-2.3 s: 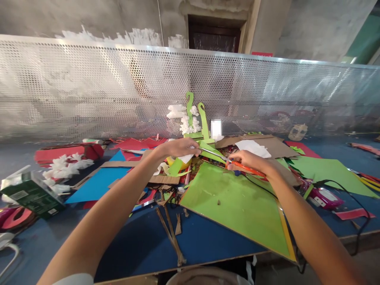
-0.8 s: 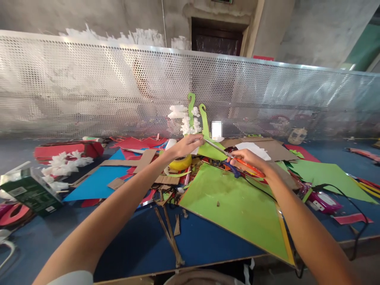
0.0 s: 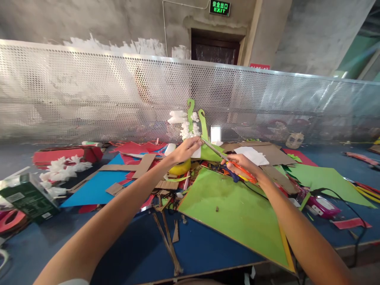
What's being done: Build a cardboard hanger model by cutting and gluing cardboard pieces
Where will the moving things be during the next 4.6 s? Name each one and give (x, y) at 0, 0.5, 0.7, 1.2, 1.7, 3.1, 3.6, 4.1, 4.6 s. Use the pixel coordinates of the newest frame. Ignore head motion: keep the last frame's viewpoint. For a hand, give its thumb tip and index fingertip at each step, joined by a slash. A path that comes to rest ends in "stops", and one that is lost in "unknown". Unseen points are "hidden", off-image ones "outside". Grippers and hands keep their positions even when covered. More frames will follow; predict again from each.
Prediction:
scissors with red and yellow handles: (229, 162) (229, 161) (229, 162) (218, 204) stops
light green paper offcut: (210, 154) (211, 153) (211, 154) (198, 167) (204, 171) (167, 167) (161, 164) stops
small green-covered cardboard piece: hidden hidden hidden hidden (206, 154) (208, 163) (208, 158) (208, 161) (209, 154)
left hand: (203, 142)/(197, 148) (204, 143)/(198, 149) (203, 142)/(197, 148) (185, 147)/(179, 151) (206, 158)/(203, 162) (179, 146)/(178, 147) (207, 163)/(203, 166) (206, 170)/(203, 172) (208, 159)/(205, 154)
right hand: (224, 164)/(223, 166) (221, 165)/(225, 168) (222, 163)/(224, 167) (221, 204)/(215, 195) (204, 158)/(206, 155) (212, 166)/(208, 162) (210, 162)/(209, 157) (211, 166)/(209, 161) (207, 156)/(210, 152)

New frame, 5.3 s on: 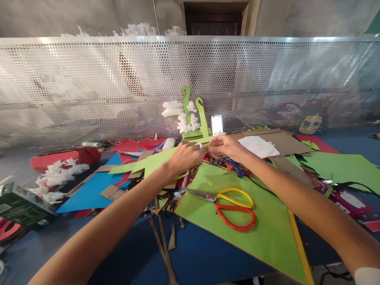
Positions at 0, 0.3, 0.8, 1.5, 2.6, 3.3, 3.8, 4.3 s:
blue hot glue gun: (233, 165) (233, 165) (233, 165) (233, 165) (233, 165) (233, 165) (233, 162) (234, 155)
small green-covered cardboard piece: (207, 148) (206, 148) (207, 148) (207, 149) (204, 148) (204, 147) (200, 155) hidden
left hand: (203, 152)/(203, 150) (199, 151)/(207, 147) (205, 150)/(205, 151) (205, 155)/(208, 149) (205, 155)/(206, 147) (204, 154)/(205, 147) (201, 158)/(201, 155) (199, 160)/(200, 157)
right hand: (206, 151)/(210, 145) (207, 151)/(210, 145) (207, 154)/(210, 147) (207, 153)/(210, 144) (203, 152)/(208, 143) (203, 151)/(209, 143) (228, 170)/(244, 169) (232, 163)/(239, 163)

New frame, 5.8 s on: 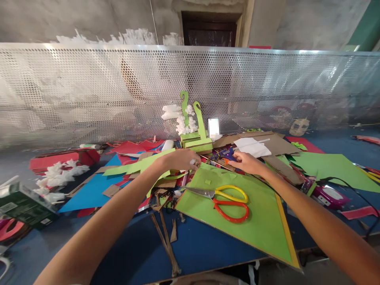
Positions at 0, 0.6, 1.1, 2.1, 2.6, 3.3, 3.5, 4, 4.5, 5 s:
blue hot glue gun: (230, 155) (227, 157) (227, 157) (239, 144) (234, 150) (233, 152) (233, 151) stops
left hand: (196, 168)/(199, 167) (198, 171)/(202, 170) (198, 171)/(203, 169) (199, 169)/(202, 169) (203, 159)/(201, 154) stops
right hand: (228, 163)/(234, 163) (226, 164)/(235, 165) (225, 164)/(235, 164) (234, 152)/(237, 152) (228, 158)/(236, 165) (228, 158)/(229, 163) (228, 156)/(230, 162) (228, 157)/(227, 161) (228, 155)/(231, 162) (229, 153)/(235, 163)

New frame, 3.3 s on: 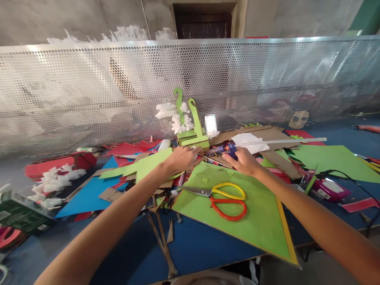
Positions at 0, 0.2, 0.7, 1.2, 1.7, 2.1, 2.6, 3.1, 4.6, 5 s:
blue hot glue gun: (229, 149) (229, 148) (229, 148) (230, 147) (230, 146) (230, 145) (233, 145) (228, 155) (222, 161) (222, 161)
left hand: (202, 158)/(199, 151) (202, 158)/(198, 151) (201, 157)/(198, 150) (202, 158)/(198, 151) (202, 156)/(199, 150) (202, 155)/(199, 150) (199, 155)/(198, 154) (197, 150)/(199, 149) (195, 151)/(194, 148) (193, 154)/(193, 150)
right hand: (223, 155)/(226, 160) (224, 154)/(227, 159) (224, 154)/(223, 159) (224, 153)/(228, 159) (225, 151)/(232, 160) (224, 151)/(232, 160) (229, 158)/(233, 157) (227, 161)/(233, 160) (221, 149)/(214, 149) (219, 148)/(217, 150)

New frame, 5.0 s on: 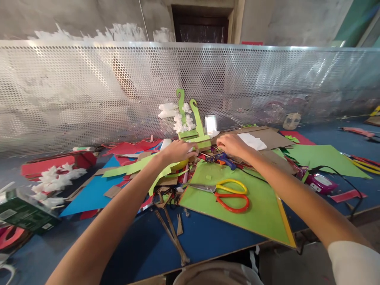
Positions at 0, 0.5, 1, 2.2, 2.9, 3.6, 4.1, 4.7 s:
left hand: (197, 153)/(196, 149) (196, 153)/(195, 150) (195, 153)/(193, 150) (197, 160)/(198, 157) stops
right hand: (220, 147)/(218, 149) (224, 148)/(221, 148) (222, 150)/(220, 149) (217, 147)/(220, 152) (219, 149)/(218, 153) (214, 175)/(210, 180) (211, 178)/(209, 178) (207, 183)/(208, 183)

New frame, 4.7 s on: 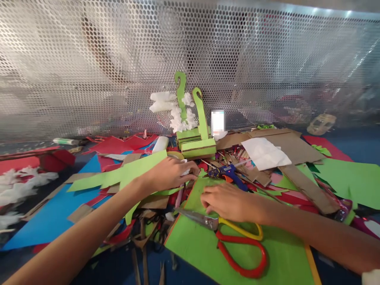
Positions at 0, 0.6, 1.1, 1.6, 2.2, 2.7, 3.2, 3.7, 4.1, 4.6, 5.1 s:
small green paper square: (210, 195) (211, 187) (210, 170) (210, 172) (208, 176) (208, 176) (208, 177) (207, 174) (207, 174) (207, 174) hidden
left hand: (195, 176)/(195, 170) (197, 176)/(198, 171) (199, 175)/(199, 168) (203, 177)/(200, 168) (205, 181)/(202, 172) (207, 182)/(204, 171) (207, 183)/(205, 174) (208, 181)/(205, 168) (208, 174)/(204, 176) (208, 175)/(204, 176) (204, 173)/(204, 172)
right hand: (207, 211)/(208, 209) (211, 190)/(213, 186) (212, 174)/(207, 167) (211, 176)/(209, 162) (210, 179)/(207, 165) (208, 180)/(208, 167) (208, 183)/(209, 168) (208, 177)/(210, 165) (208, 178)/(210, 165) (207, 178)/(209, 166) (212, 175)/(206, 168)

